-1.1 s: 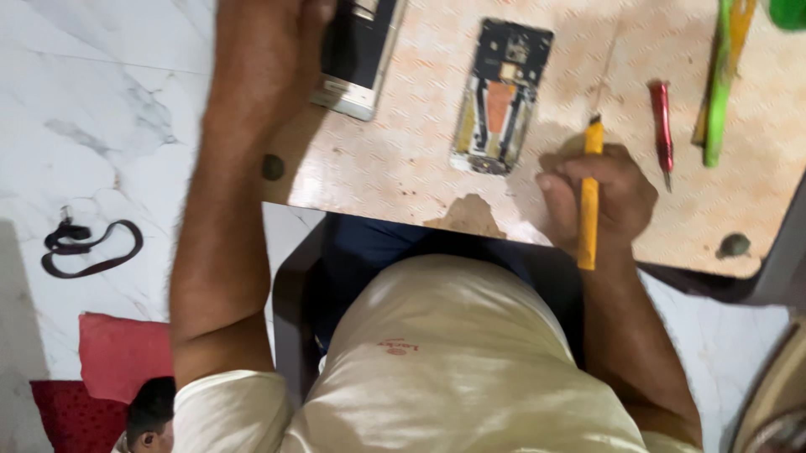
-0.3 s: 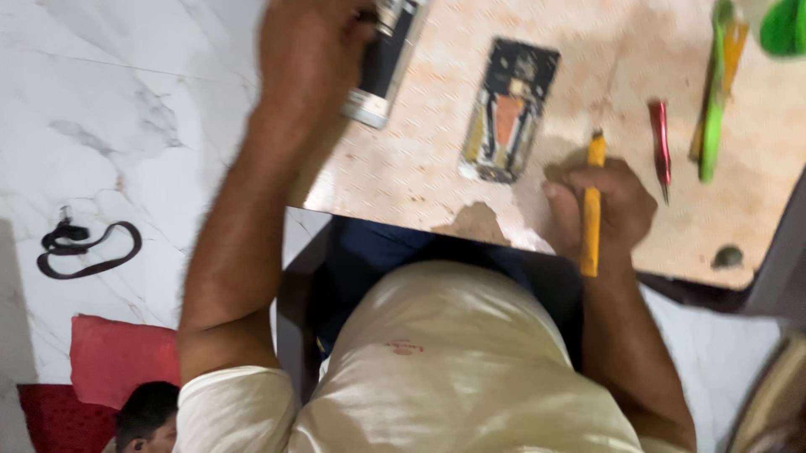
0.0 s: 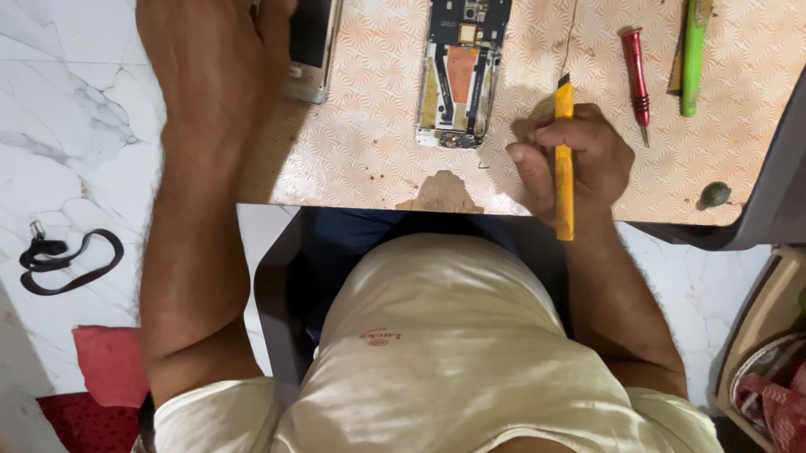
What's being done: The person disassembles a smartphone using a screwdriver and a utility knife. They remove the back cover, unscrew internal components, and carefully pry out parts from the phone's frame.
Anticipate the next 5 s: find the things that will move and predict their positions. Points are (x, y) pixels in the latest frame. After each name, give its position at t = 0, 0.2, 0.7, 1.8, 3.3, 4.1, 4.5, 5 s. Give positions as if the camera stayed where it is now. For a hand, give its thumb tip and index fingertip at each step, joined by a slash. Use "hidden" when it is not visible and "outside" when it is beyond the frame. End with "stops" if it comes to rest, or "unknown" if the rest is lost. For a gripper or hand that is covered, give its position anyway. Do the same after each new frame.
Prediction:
yellow utility knife: (564, 159) (568, 169) (575, 169) (508, 147) (548, 145) (595, 72) (622, 17) (622, 17)
red screwdriver: (636, 82) (636, 82) (636, 82) (636, 82) (639, 45) (600, 88) (638, 62) (636, 46)
opened smartphone frame with circuit board: (461, 68) (461, 68) (461, 68) (471, 52) (466, 98) (471, 95) stops
right hand: (513, 144)/(545, 130) (531, 161)/(548, 131) (541, 140)/(554, 123) (469, 140)/(485, 104) (619, 97)/(629, 81) (583, 98)/(603, 62) (604, 81)/(607, 70) (585, 100)/(583, 92)

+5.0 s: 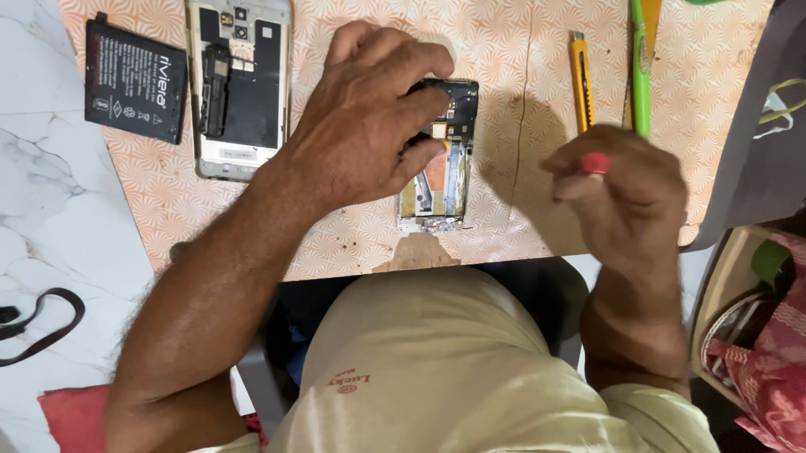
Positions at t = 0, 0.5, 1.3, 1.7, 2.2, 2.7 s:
yellow utility knife: (581, 83) (581, 83) (547, 136) (488, 161) (479, 155) (475, 156)
red screwdriver: (594, 165) (523, 136) (551, 139) stops
left hand: (439, 158)/(440, 114) (433, 152)/(440, 123) (431, 145)/(438, 109) stops
right hand: (550, 179)/(548, 161) (508, 151)/(523, 135) (558, 160)/(567, 138) (503, 179)/(504, 160) (502, 177)/(499, 160) (492, 175)/(495, 166)

